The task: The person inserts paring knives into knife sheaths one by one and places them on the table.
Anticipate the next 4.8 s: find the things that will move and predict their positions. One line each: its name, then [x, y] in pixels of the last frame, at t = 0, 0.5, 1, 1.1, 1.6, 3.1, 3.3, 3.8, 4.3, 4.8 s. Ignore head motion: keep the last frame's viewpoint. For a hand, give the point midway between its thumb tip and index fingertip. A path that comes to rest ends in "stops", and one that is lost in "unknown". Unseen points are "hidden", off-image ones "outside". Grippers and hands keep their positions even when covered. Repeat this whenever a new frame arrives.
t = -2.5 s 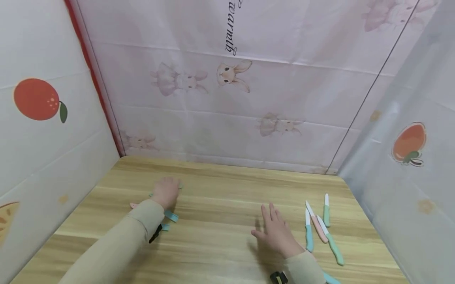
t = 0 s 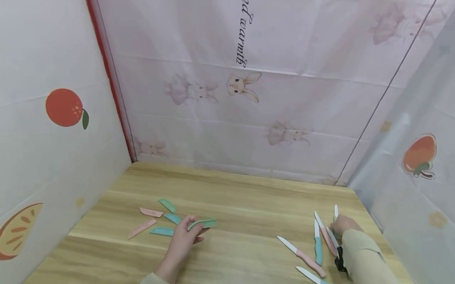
green knife sheath: [203, 224] [202, 227] [207, 226] [208, 226] [213, 223] [226, 222] stops
green-handled paring knife: [336, 219] [339, 213] [342, 208] [339, 205] [311, 216] [267, 223] [263, 223] [260, 225] [258, 226] [257, 227]
left hand: [200, 221] [202, 223] [206, 222] [207, 222] [210, 218] [222, 219] stops

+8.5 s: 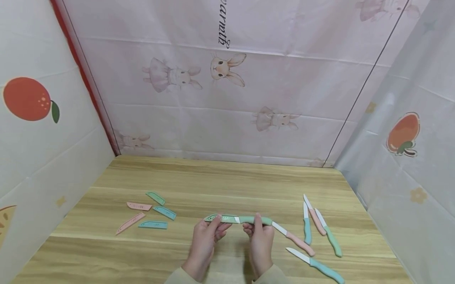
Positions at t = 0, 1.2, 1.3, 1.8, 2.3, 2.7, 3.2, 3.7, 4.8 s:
green knife sheath: [220, 219] [216, 206] [217, 202] [219, 194] stops
green-handled paring knife: [242, 219] [236, 207] [235, 205] [233, 195] stops
green knife sheath: [156, 198] [156, 198] [156, 198] [156, 198] [156, 198] [156, 198] [156, 198] [156, 198] [164, 187]
left hand: [219, 215] [204, 203] [201, 200] [207, 188] [208, 190] [210, 194] [205, 196] unknown
right hand: [251, 215] [258, 207] [257, 204] [251, 196] [255, 195] [253, 196] [256, 194] [271, 199] [324, 218]

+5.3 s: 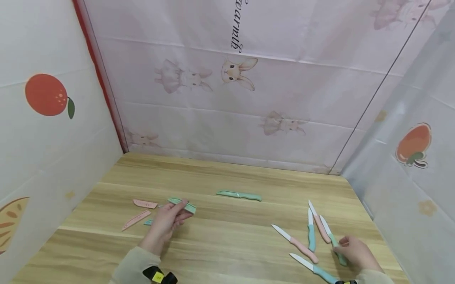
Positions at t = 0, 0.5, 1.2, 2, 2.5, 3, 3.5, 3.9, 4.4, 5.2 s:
green knife sheath: [183, 206] [190, 213] [206, 211] [218, 209] [221, 211] [220, 211] stops
green-handled paring knife: [333, 238] [338, 231] [317, 209] [267, 212] [263, 214] [258, 216] [256, 217] [254, 218] stops
left hand: [185, 201] [193, 212] [209, 207] [220, 205] [223, 206] stops
right hand: [332, 246] [340, 240] [325, 207] [277, 209] [272, 209] [267, 211] [265, 213] [263, 213] stops

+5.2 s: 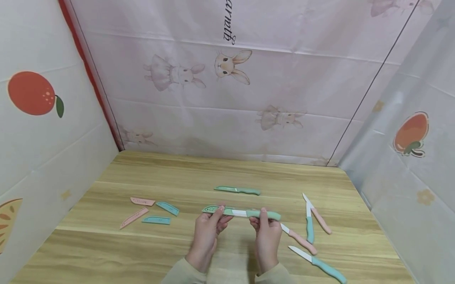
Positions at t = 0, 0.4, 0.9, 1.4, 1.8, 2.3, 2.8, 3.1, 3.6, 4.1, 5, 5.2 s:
green knife sheath: [218, 211] [221, 212] [221, 213] [220, 213] [219, 213] [222, 214] [222, 214] [219, 207] [224, 202] [227, 202] [225, 197] [223, 198]
green-handled paring knife: [250, 214] [248, 214] [247, 215] [245, 216] [244, 217] [243, 218] [243, 218] [240, 209] [243, 204] [245, 203] [241, 200] [238, 199]
left hand: [221, 205] [224, 207] [224, 208] [222, 208] [222, 209] [225, 211] [226, 210] [220, 205] [207, 200] [210, 199] stops
right hand: [258, 209] [257, 209] [255, 211] [253, 212] [252, 213] [251, 214] [251, 214] [257, 207] [265, 206] [267, 205] [254, 203] [252, 202]

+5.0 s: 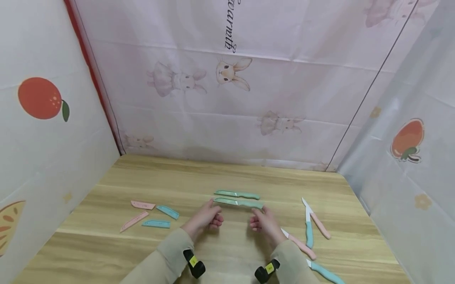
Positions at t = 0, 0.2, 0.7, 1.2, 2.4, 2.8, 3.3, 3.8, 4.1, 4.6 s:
blue knife sheath: [168, 211] [168, 211] [168, 211] [168, 211] [172, 211] [177, 199] [188, 207] [196, 219] [203, 218] [211, 217]
blue-handled paring knife: [309, 224] [309, 224] [309, 224] [309, 224] [309, 224] [309, 224] [309, 225] [306, 225] [311, 218] [288, 214]
left hand: [214, 204] [212, 205] [212, 206] [208, 201] [165, 210] [169, 205] [183, 209] [190, 218] [200, 216] [208, 211]
right hand: [254, 207] [251, 206] [248, 207] [252, 208] [304, 218] [314, 227] [307, 233] [307, 237] [312, 222] [296, 210]

